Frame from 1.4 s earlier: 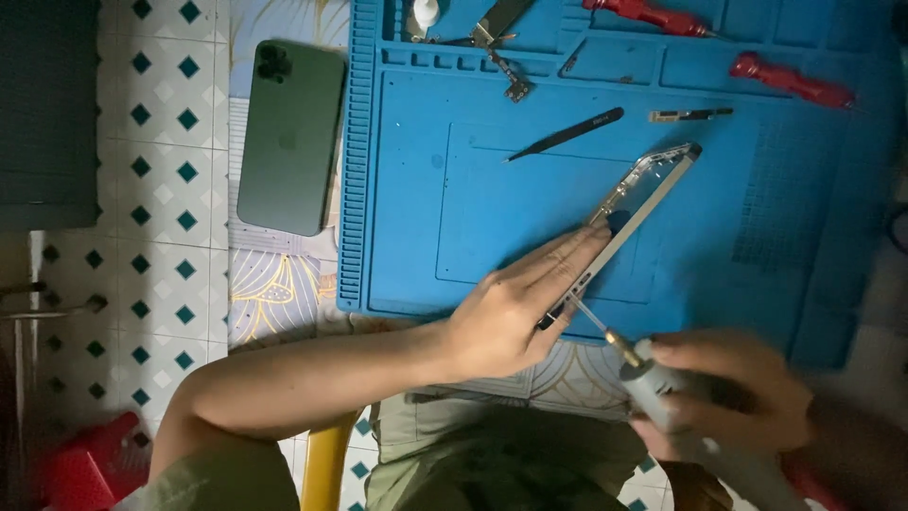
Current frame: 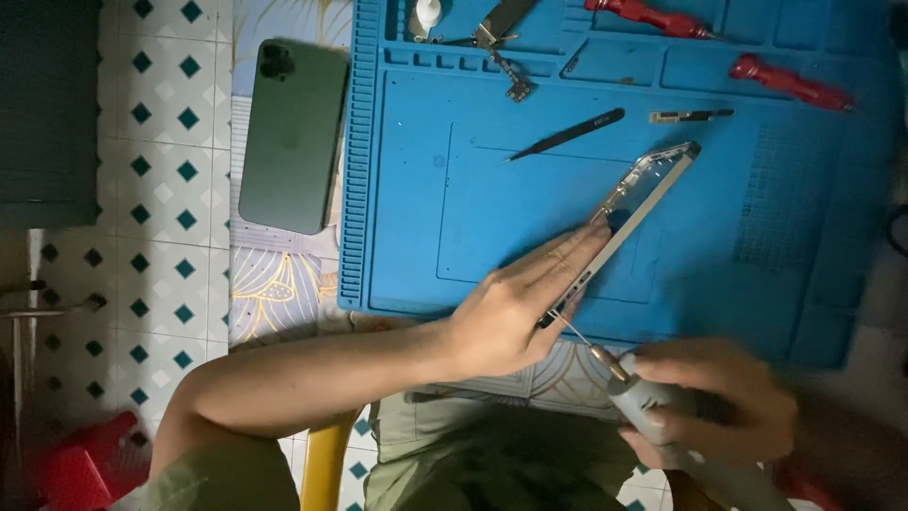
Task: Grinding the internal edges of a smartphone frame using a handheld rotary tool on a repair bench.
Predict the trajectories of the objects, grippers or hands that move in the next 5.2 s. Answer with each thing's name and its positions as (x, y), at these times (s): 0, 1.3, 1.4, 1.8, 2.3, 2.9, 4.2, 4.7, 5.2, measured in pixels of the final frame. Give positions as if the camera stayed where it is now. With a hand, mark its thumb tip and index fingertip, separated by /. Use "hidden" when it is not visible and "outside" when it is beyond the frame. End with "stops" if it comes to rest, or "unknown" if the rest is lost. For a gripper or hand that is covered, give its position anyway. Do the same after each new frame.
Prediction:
gray handheld rotary tool: (697, 449) (703, 435) (709, 428) (707, 434) (709, 430) stops
right hand: (661, 425)/(652, 361) (629, 419)/(661, 396) (647, 418)/(672, 384) (651, 423)/(668, 380) (643, 421)/(671, 396) (653, 415)/(671, 392) (657, 419)/(674, 390) (653, 422)/(669, 387) (651, 425)/(676, 394)

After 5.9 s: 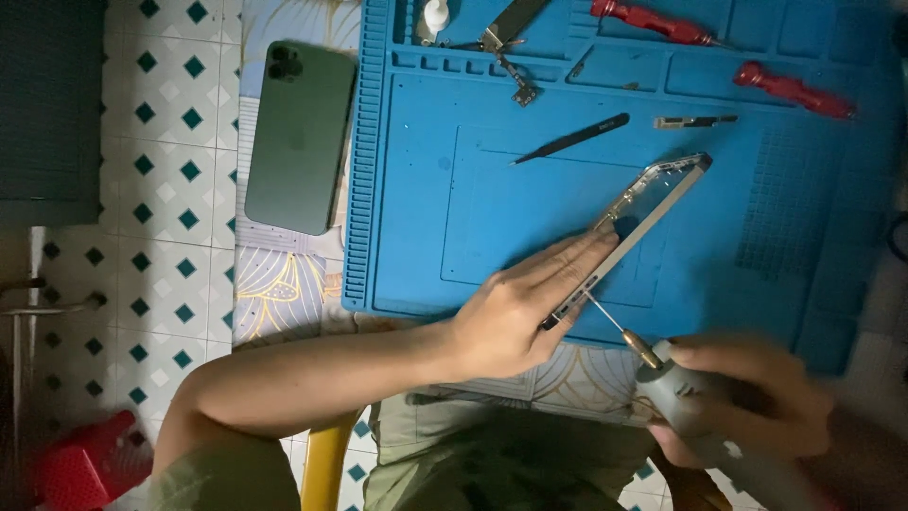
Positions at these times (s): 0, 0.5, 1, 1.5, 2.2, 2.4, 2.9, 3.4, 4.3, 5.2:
silver smartphone frame: (626, 238) (628, 241) (627, 239) (623, 240) (624, 221) (619, 229) (619, 245) (622, 258) stops
gray handheld rotary tool: (724, 439) (724, 435) (725, 437) (721, 438) (801, 342) (837, 317) outside (893, 284) (790, 294) (796, 275)
left hand: (584, 301)/(607, 244) (583, 300)/(608, 243) (585, 301)/(609, 244) (580, 300)/(609, 244) (577, 288)/(608, 232) (537, 302)/(614, 242) (612, 362)/(627, 262) (608, 291)/(618, 237) (601, 285)/(610, 235) (598, 285)/(599, 274)
right hand: (653, 426)/(678, 398) (660, 427)/(681, 395) (656, 424)/(675, 394) (652, 422)/(680, 393) (788, 302)/(753, 267) (764, 314)/(823, 257) (848, 287)/(901, 223) outside/(853, 230) (727, 298)/(813, 292) (868, 263)/(844, 255)

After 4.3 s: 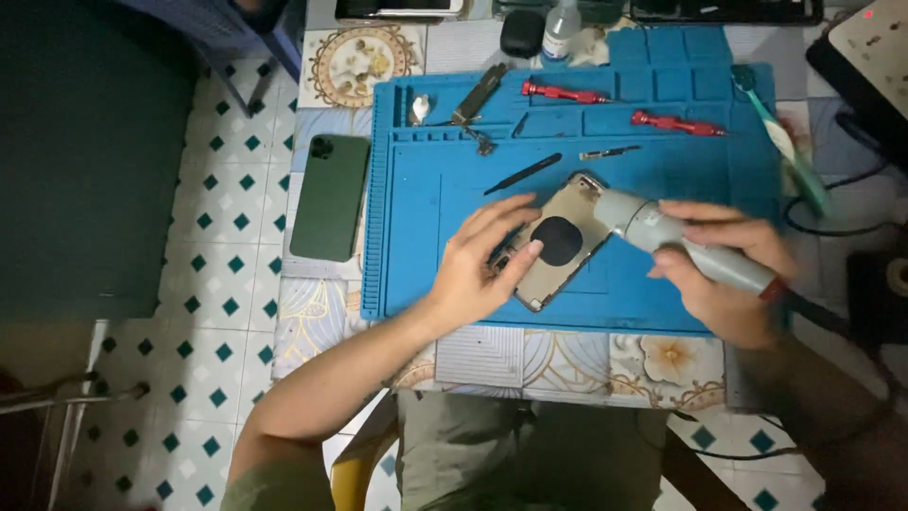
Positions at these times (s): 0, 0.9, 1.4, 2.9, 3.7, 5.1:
gray handheld rotary tool: (681, 244) (687, 233) (676, 235) (626, 227) (625, 268) (638, 278)
left hand: (536, 246)/(540, 215) (535, 248)/(539, 246) (538, 256)/(539, 253) (543, 263)/(543, 249) (554, 271)/(552, 271) (561, 279)/(560, 273)
right hand: (645, 260)/(690, 236) (724, 212)/(716, 214) (713, 208)/(700, 217) (686, 190)/(635, 236) (573, 285)/(558, 266) (583, 295)/(570, 257)

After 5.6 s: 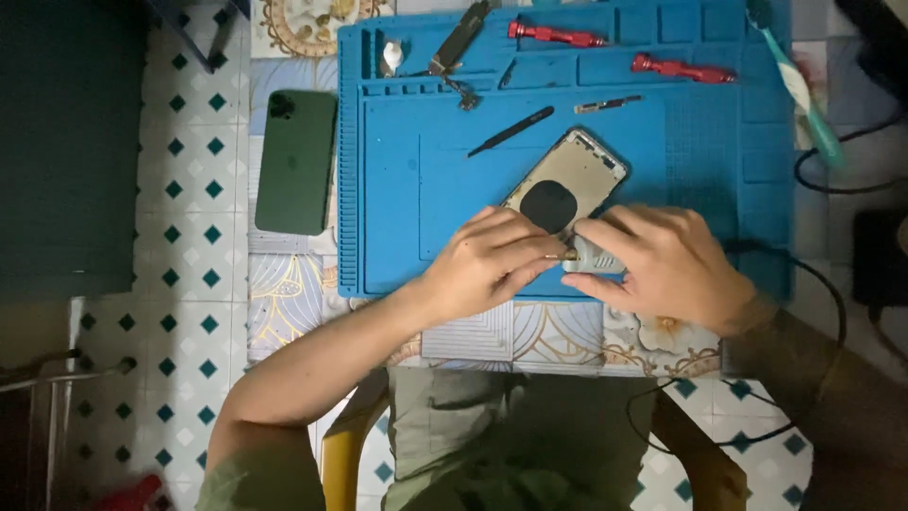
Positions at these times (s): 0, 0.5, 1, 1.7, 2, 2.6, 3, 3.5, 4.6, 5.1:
gray handheld rotary tool: (638, 254) (642, 263) (637, 270) (640, 269) (652, 258) (654, 256) (652, 259) (636, 272) (639, 274) (641, 287)
left hand: (555, 257)/(566, 252) (561, 269)/(565, 263) (555, 271)/(538, 285) (562, 278)/(547, 275) (553, 258)/(547, 263) (559, 254)/(554, 257) (564, 258)/(562, 254) (559, 274)/(533, 295) (556, 296)/(541, 320) (565, 301)/(541, 316)
right hand: (569, 277)/(575, 234) (570, 284)/(585, 245) (565, 290)/(582, 254) (572, 291)/(576, 258) (582, 276)/(589, 238) (571, 280)/(569, 237) (576, 278)/(562, 239) (565, 285)/(553, 255) (568, 298)/(549, 271) (572, 318)/(550, 264)

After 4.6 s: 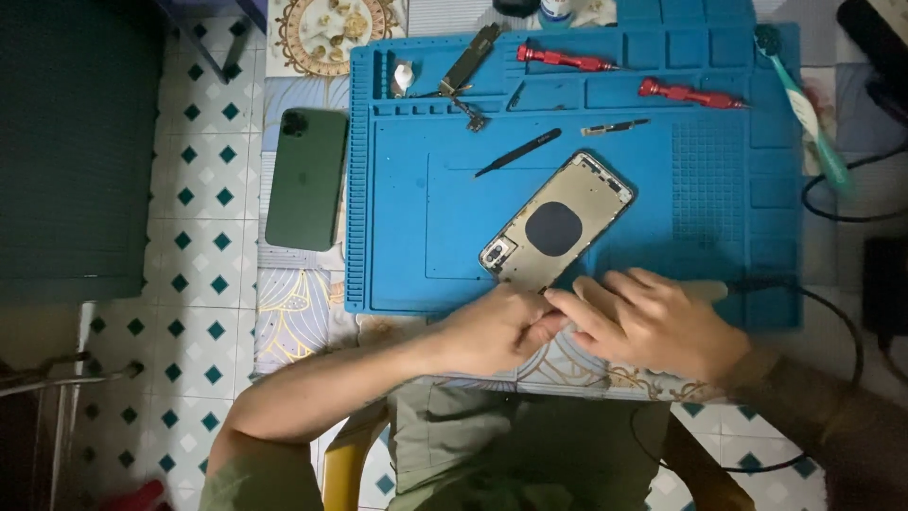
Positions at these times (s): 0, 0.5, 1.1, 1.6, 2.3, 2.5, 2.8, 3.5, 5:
gray handheld rotary tool: (645, 301) (648, 314) (645, 292) (641, 295) (640, 291) (643, 293) (642, 296) (643, 309) (666, 267)
left hand: (562, 320)/(547, 343) (571, 327)/(547, 340) (562, 283)/(539, 308) (564, 289)/(524, 317) (569, 301)/(556, 298) (570, 306)/(561, 303) (562, 300)/(555, 339) (565, 318)/(542, 341) (549, 262)/(552, 251)
right hand: (574, 321)/(555, 296) (578, 341)/(557, 288) (572, 313)/(576, 271) (570, 315)/(582, 280) (572, 315)/(581, 278) (574, 317)/(583, 281) (570, 322)/(587, 284) (579, 331)/(576, 298) (596, 287)/(630, 231)

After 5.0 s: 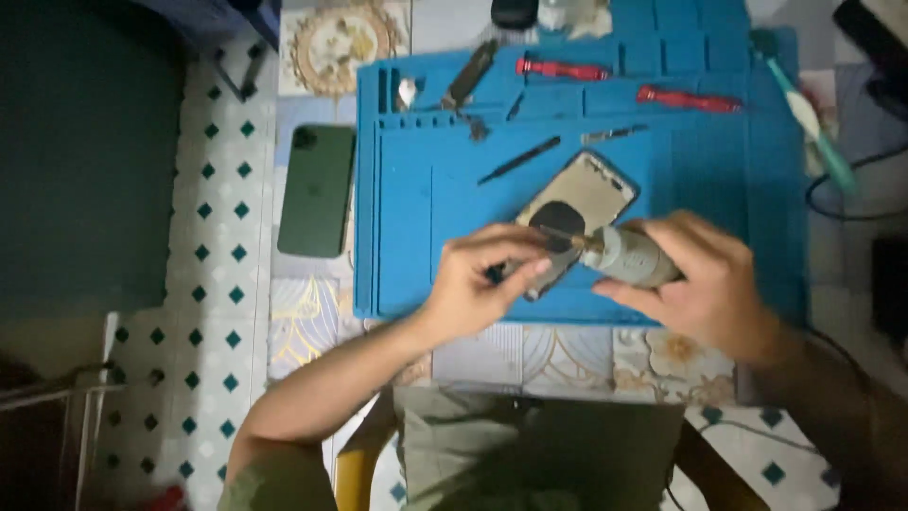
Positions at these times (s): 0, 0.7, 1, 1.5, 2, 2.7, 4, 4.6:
gray handheld rotary tool: (664, 270) (653, 232) (649, 229) (593, 225) (610, 229) (631, 234) (739, 209) (639, 181)
left hand: (546, 266)/(550, 255) outside outside outside (897, 219)/outside outside (765, 278)/(738, 246) (592, 147)/(617, 129)
right hand: (596, 291)/(628, 236) (665, 221)/(665, 206) (697, 229)/(704, 206) (677, 240)/(698, 207) (683, 243)/(720, 196) (582, 252)/(626, 213) (719, 203)/(727, 139) (600, 334)/(613, 304)

